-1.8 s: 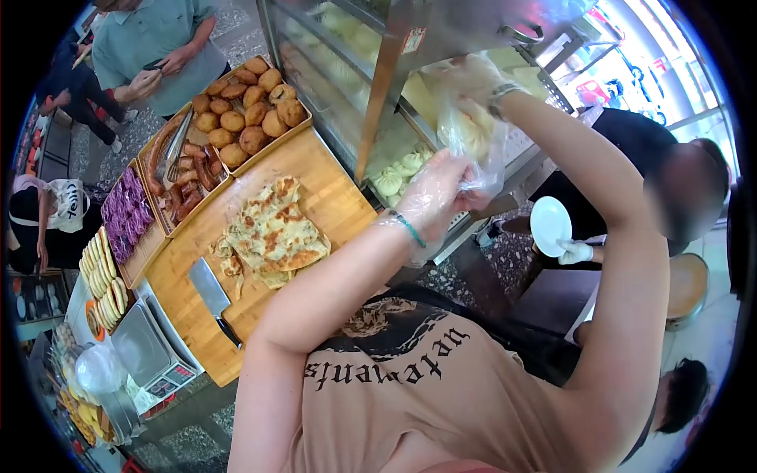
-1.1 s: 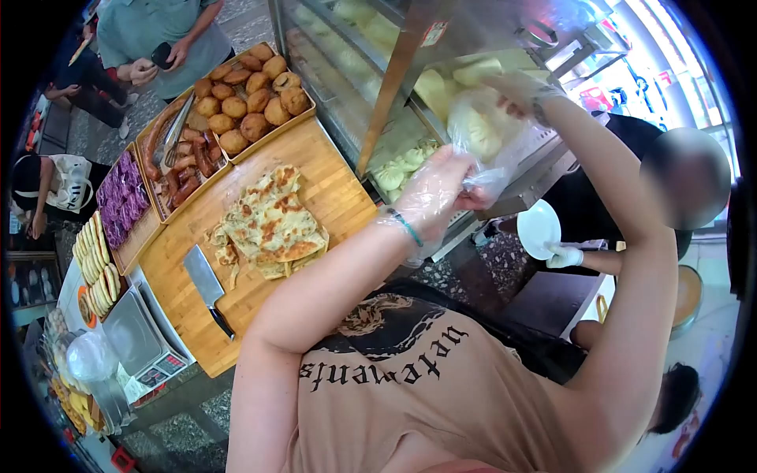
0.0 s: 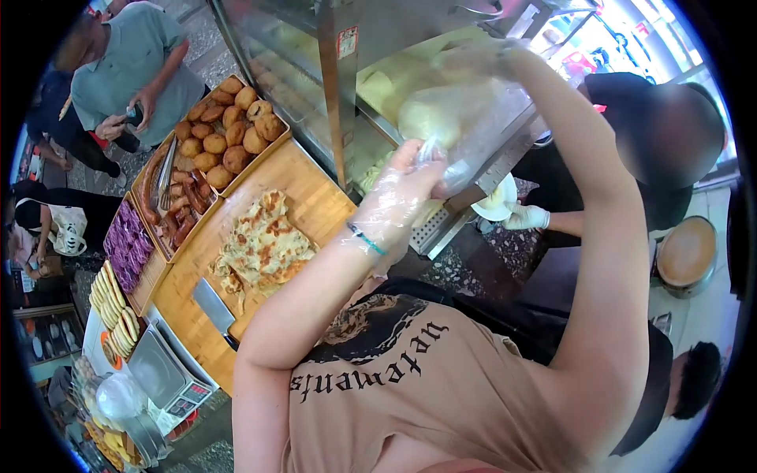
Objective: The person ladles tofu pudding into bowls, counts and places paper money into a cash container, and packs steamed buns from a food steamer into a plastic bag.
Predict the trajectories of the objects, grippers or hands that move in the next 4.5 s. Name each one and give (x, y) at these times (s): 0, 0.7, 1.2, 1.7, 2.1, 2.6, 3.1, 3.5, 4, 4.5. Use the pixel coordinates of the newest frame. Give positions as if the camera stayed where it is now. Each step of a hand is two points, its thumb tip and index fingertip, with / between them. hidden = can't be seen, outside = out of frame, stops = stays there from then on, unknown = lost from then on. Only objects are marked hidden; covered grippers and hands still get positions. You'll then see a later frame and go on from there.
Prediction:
clear plastic bag: (455, 130) (442, 108) (473, 137) (264, 290) (206, 355) (217, 387) (161, 369) (168, 345) (153, 364) (182, 360)
white steamed bun: (426, 121) (432, 132) (454, 193) (277, 309) hidden hidden hidden hidden hidden hidden
white steamed bun: (459, 64) (471, 75) (522, 211) (268, 272) hidden hidden hidden hidden hidden hidden
metal steamer drawer with cloth liner: (444, 101) (444, 101) (444, 101) (444, 101) (404, 93) (213, 291) hidden hidden hidden hidden
left hand: (446, 164)/(444, 159) (402, 151)/(406, 143) outside/(524, 6) (212, 226)/(235, 221) (172, 331)/(179, 327) (180, 368)/(188, 365) (146, 383)/(148, 380) (142, 357)/(147, 355) (133, 369)/(138, 366) (169, 353)/(165, 348)
right hand: (456, 78)/(441, 63) (484, 90)/(477, 52) outside (620, 181)/(650, 171) (437, 97)/(457, 70) (217, 371)/(195, 349) (178, 338)/(178, 339) (164, 312)/(172, 310) (146, 338)/(143, 330) (171, 346)/(180, 348)

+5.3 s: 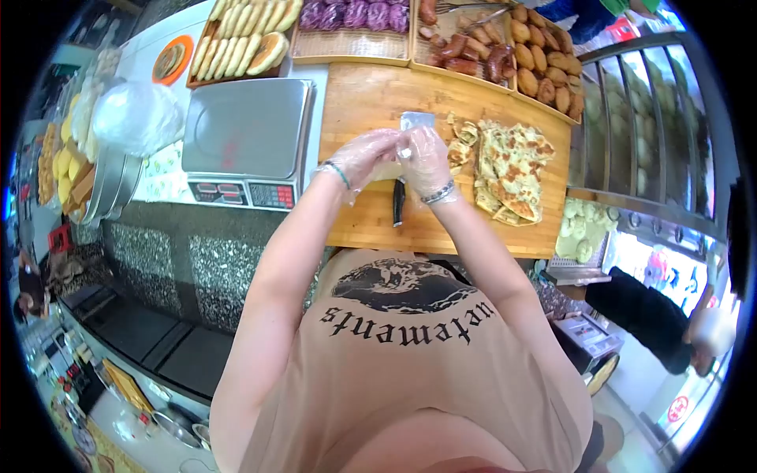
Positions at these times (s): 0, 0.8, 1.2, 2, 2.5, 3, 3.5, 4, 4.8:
clear plastic bag: (388, 166) (423, 103) (421, 87) (420, 93) (418, 97) (415, 102) (422, 95) (422, 95) (416, 107)
blue 10-yuan banknote: hidden hidden hidden hidden hidden outside outside (532, 5) (311, 372)
left hand: (398, 134)/(408, 141) (423, 65)/(426, 62) (409, 64)/(407, 66) (432, 55)/(440, 58) (423, 78)/(427, 64) (440, 70)/(444, 64) (392, 164)/(379, 122) (339, 203)/(323, 167) (314, 271)/(314, 258)
right hand: (401, 149)/(403, 136) (455, 81)/(450, 77) (459, 83)/(454, 78) (448, 62)/(442, 55) (445, 69)/(439, 57) (454, 74)/(454, 49) (541, 16)/(524, 16) (516, 10)/(515, 10) (442, 151)/(442, 114)

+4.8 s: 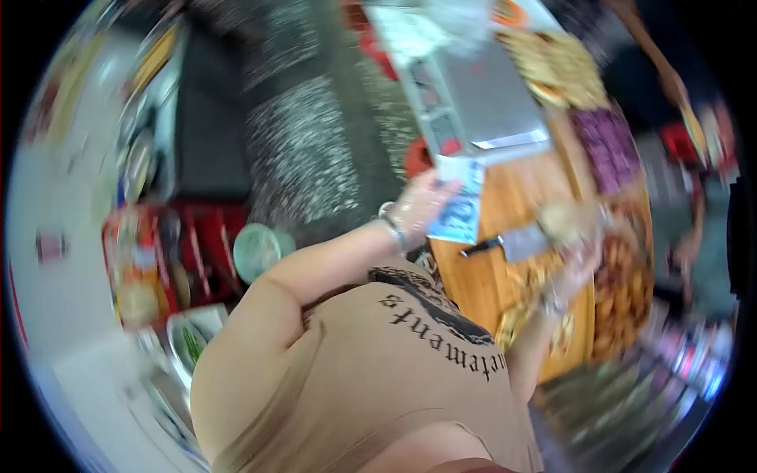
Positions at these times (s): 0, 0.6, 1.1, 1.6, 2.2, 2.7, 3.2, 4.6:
blue 10-yuan banknote: (458, 199) (133, 154) (104, 132) (97, 131) (91, 163) (87, 180) hidden hidden
bunch of green banknotes: hidden hidden hidden (96, 205) (96, 205) (98, 210) (97, 190) (98, 181)
left hand: (461, 184)/(466, 182) (173, 143)/(175, 139) (128, 136)/(129, 138) (91, 180)/(90, 186) (107, 197)/(102, 201) (102, 212)/(103, 215) (102, 196)/(102, 200) (109, 212)/(107, 216)
right hand: (582, 245)/(596, 235) (181, 127)/(181, 99) (134, 122)/(132, 122) (112, 121)/(113, 124) (96, 158)/(94, 160) (93, 177)/(91, 181) (99, 192)/(99, 194) (101, 184)/(103, 185)

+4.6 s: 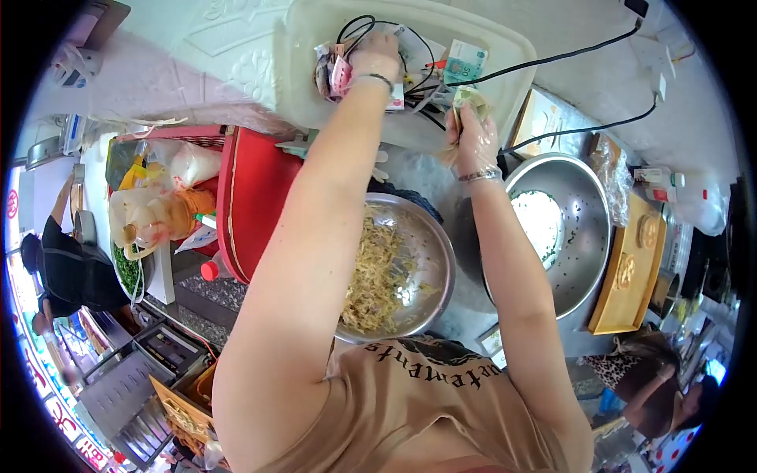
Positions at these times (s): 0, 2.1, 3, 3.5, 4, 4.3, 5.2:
bunch of green banknotes: (468, 109) (486, 163) (490, 164) (514, 158) (515, 172) (528, 193) (485, 155)
green 1-yuan banknote: hidden hidden (464, 67) (461, 76) (473, 122) (441, 121) (373, 44)
left hand: (391, 55)/(387, 39) (442, 85)/(438, 88) (458, 63)/(448, 57) (447, 71)/(442, 66) (477, 153)/(480, 126) (428, 94)/(431, 80) (451, 90)/(464, 86)
right hand: (463, 102)/(453, 105) (480, 160)/(471, 152) (480, 155)/(473, 148) (508, 149)/(501, 138) (516, 156)/(503, 142) (534, 179)/(523, 161) (483, 177)/(472, 153)

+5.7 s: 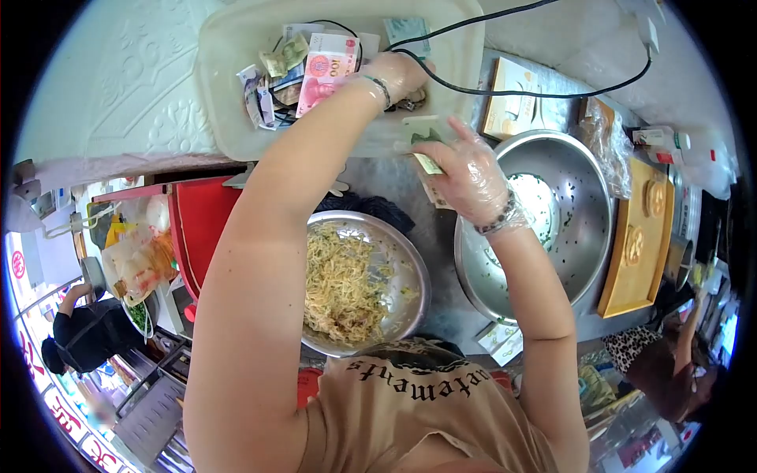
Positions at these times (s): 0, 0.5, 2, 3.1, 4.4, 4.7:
bunch of green banknotes: (427, 156) (433, 159) (467, 255) (419, 351) outside outside
purple 5-yuan banknote: (255, 96) (255, 96) (269, 96) (300, 127) (215, 448) (208, 455)
left hand: (415, 80)/(411, 76) (409, 78)/(407, 76) (275, 80)/(269, 78) (264, 143)/(256, 138) (213, 455)/(209, 454) (200, 459)/(199, 458)
right hand: (433, 172)/(418, 151) (432, 149)/(422, 134) (488, 225)/(484, 203) (457, 267)/(462, 233) (209, 454)/(207, 453) (197, 453)/(198, 454)

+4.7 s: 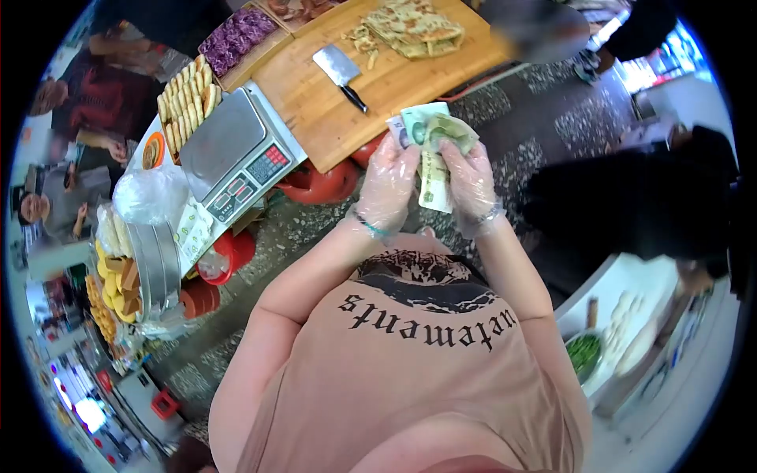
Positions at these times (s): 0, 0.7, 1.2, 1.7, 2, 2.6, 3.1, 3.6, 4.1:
bunch of green banknotes: (435, 151) outside outside outside outside outside outside outside hidden
purple 5-yuan banknote: (399, 130) outside outside outside outside outside hidden hidden hidden
left hand: (419, 147)/(425, 128) outside outside outside outside (385, 10)/(361, 15) (400, 42)/(378, 49) (385, 25)/(367, 16) (162, 153)/(132, 156)
right hand: (439, 144)/(434, 123) outside outside outside outside outside outside (375, 65)/(364, 79) (294, 124)/(275, 123)

